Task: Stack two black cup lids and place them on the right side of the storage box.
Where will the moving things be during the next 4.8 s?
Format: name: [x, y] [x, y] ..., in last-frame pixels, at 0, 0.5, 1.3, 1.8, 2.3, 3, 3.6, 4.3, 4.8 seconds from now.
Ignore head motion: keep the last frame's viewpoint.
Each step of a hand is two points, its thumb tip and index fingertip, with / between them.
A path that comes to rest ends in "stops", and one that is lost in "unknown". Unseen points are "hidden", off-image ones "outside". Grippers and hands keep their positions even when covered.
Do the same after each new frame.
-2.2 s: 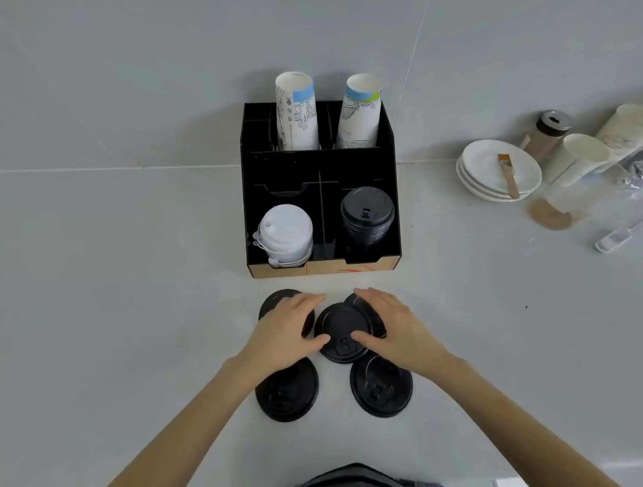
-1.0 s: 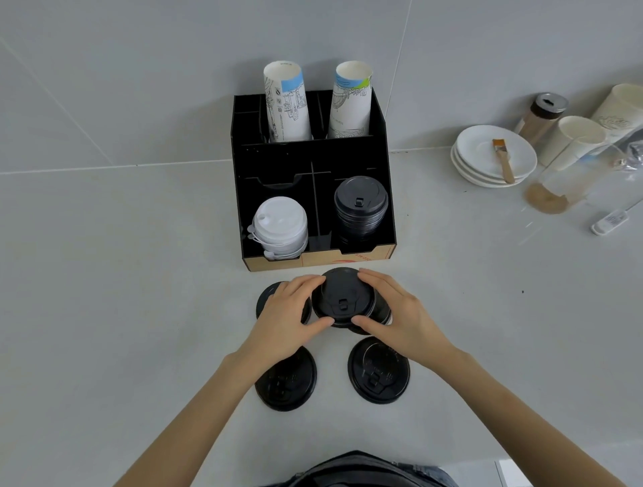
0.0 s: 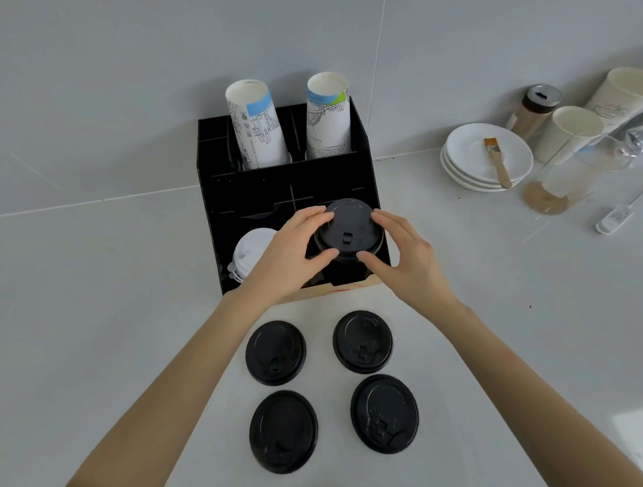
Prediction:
black cup lid: [363, 341] [363, 341] [363, 341] [363, 341] [363, 341] [364, 339] [358, 267] [351, 215] [349, 220]
left hand: [336, 245]/[333, 206] [339, 234]/[335, 200] [338, 234]/[335, 201] [335, 240]/[331, 207] [344, 329]/[341, 293] [354, 357]/[347, 315] [344, 285]/[336, 244] [341, 234]/[331, 203] [339, 238]/[329, 209]
right hand: [361, 251]/[372, 210] [360, 237]/[369, 203] [360, 243]/[368, 211] [369, 248]/[374, 213] [377, 343]/[378, 300] [379, 356]/[376, 317] [377, 284]/[377, 247] [368, 229]/[367, 202] [368, 236]/[368, 207]

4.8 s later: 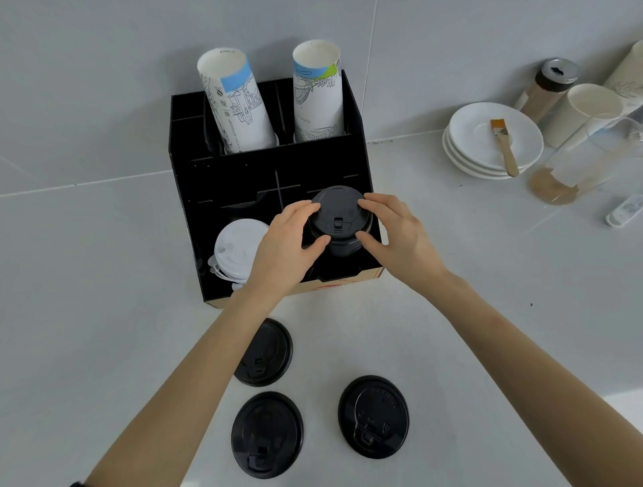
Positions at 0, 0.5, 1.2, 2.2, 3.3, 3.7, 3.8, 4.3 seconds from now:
black cup lid: [373, 417] [373, 417] [373, 417] [362, 394] [340, 224] [338, 208] stops
left hand: [327, 232]/[318, 199] [324, 263]/[318, 224] [353, 411]/[350, 354] [350, 416]/[346, 358] [327, 250]/[314, 205] [328, 229]/[313, 192] [328, 227]/[313, 190] [331, 229]/[318, 192]
right hand: [359, 230]/[361, 198] [369, 251]/[373, 206] [391, 407]/[393, 355] [376, 423]/[376, 368] [362, 244]/[361, 206] [356, 224]/[353, 190] [355, 222]/[353, 188] [356, 230]/[355, 197]

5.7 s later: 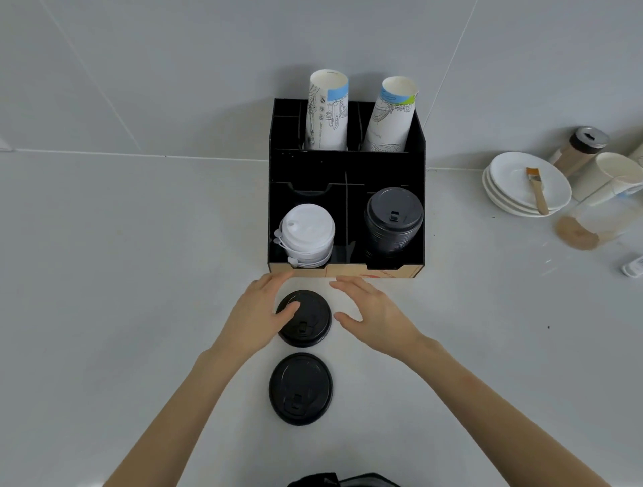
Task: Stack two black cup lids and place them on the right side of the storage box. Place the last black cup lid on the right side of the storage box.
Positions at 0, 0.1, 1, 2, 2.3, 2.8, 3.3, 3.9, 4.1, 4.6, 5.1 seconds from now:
black cup lid: [303, 318] [303, 318] [305, 314] [379, 235] [396, 212] stops
left hand: [297, 299]/[292, 266] [291, 309]/[284, 274] [300, 327]/[288, 288] [370, 251]/[360, 207] [386, 232]/[374, 190] [390, 221]/[379, 184] [388, 221]/[377, 185] [371, 235]/[365, 201] [350, 252]/[346, 219] [301, 321]/[296, 286] [283, 379]/[282, 340]
right hand: [334, 311]/[330, 279] [330, 320]/[325, 285] [320, 328]/[319, 290] [402, 253]/[402, 219] [414, 229]/[415, 202] [415, 219]/[415, 196] [411, 225]/[413, 200] [408, 234]/[411, 200] [396, 254]/[397, 218] [357, 328]/[354, 289] [317, 404]/[313, 349]

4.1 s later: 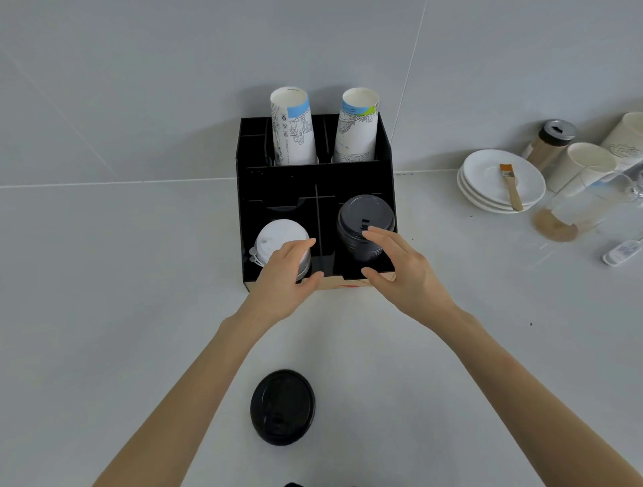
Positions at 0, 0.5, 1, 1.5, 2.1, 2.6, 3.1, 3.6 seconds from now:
black cup lid: [282, 407] [282, 407] [282, 407] [282, 396] [296, 361] [333, 295] [355, 242] [366, 212]
left hand: [319, 267]/[314, 234] [276, 340]/[270, 304] [262, 400]/[260, 360] [262, 432]/[260, 369] [283, 378]/[276, 335] [321, 314]/[311, 270] [345, 256]/[333, 214] [359, 228]/[345, 191]
right hand: [364, 265]/[362, 230] [330, 343]/[326, 304] [297, 423]/[291, 367] [303, 404]/[298, 360] [315, 376]/[314, 331] [352, 314]/[355, 273] [372, 255]/[376, 220] [381, 227]/[386, 199]

